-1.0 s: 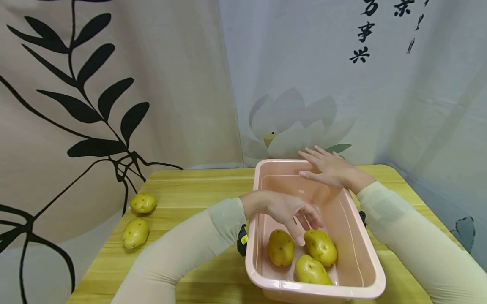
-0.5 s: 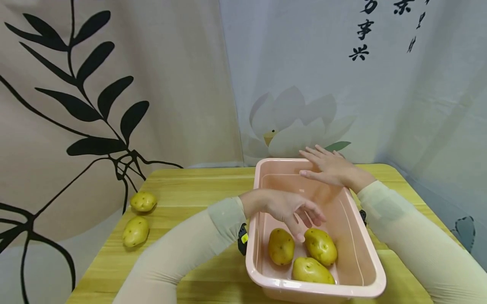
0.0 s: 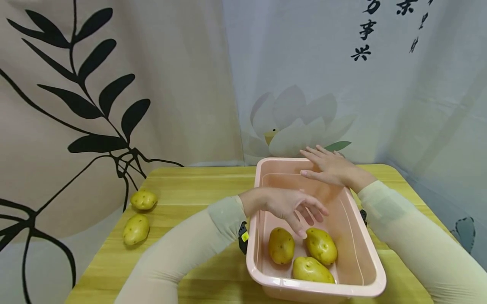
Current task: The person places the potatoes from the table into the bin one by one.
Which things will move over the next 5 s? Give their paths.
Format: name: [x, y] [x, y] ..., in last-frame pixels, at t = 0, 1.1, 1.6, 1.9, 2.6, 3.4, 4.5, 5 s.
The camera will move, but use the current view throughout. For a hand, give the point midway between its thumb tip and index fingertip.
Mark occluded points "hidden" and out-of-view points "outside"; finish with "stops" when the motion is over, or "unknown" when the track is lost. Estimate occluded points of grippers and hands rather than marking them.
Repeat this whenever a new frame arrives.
left hand: [312, 225] [297, 208] [279, 198] [261, 194] [225, 189] [178, 200] [147, 218] [148, 225]

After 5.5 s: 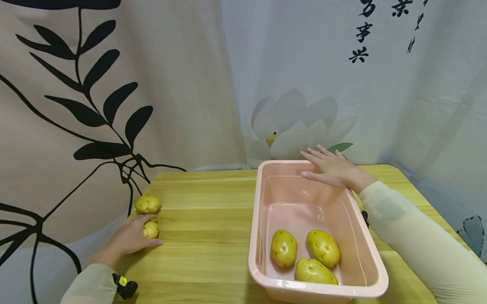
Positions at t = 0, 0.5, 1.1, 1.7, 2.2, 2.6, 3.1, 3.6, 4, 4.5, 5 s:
yellow potato: [148, 231] [149, 229] [150, 230] [172, 226] [196, 223] [212, 226] [216, 227] [216, 224] [216, 221] [215, 214] [212, 210]
left hand: [156, 227] [157, 227] [157, 228] [177, 225] [200, 223] [217, 228] [221, 230] [220, 226] [219, 223] [221, 213] [218, 210]

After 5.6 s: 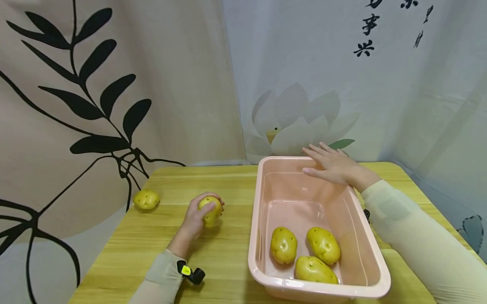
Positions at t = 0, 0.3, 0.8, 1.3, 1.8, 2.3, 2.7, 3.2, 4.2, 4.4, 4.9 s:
yellow potato: [210, 209] [208, 209] [205, 208] [207, 207] [208, 208] [210, 208] [213, 206] [229, 195] [279, 183] [281, 181] [288, 187]
left hand: [213, 201] [211, 200] [204, 196] [205, 194] [205, 193] [207, 194] [211, 192] [231, 181] [289, 172] [292, 172] [302, 181]

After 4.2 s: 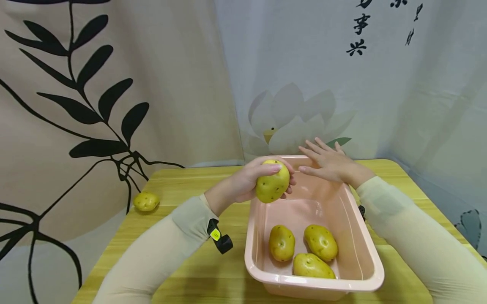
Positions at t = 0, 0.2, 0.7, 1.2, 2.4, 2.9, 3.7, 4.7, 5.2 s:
yellow potato: [272, 182] [275, 180] [283, 186] [286, 199] [280, 234] stops
left hand: [283, 171] [286, 171] [296, 179] [302, 194] [302, 216] [303, 215] [303, 213] [303, 203] [302, 196]

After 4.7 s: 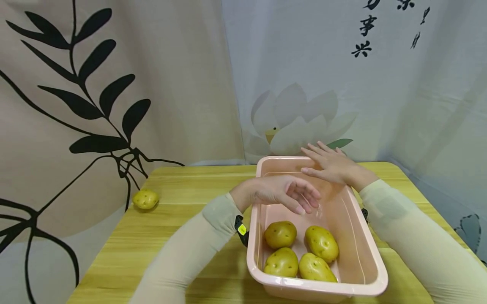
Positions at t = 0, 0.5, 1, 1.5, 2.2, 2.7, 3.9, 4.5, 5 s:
left hand: [306, 205] [304, 197] [293, 190] [277, 189] [253, 182] [224, 178] [174, 180] [156, 180] [153, 186]

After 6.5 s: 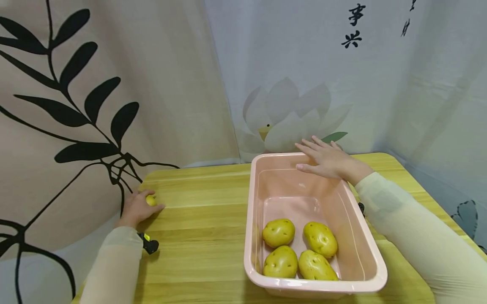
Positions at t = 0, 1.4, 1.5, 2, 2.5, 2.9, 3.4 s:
yellow potato: [150, 200] [157, 206] [160, 208] [176, 214] [200, 222] [204, 224] [198, 226]
left hand: [155, 198] [162, 203] [165, 204] [182, 209] [208, 217] [216, 218] [210, 220]

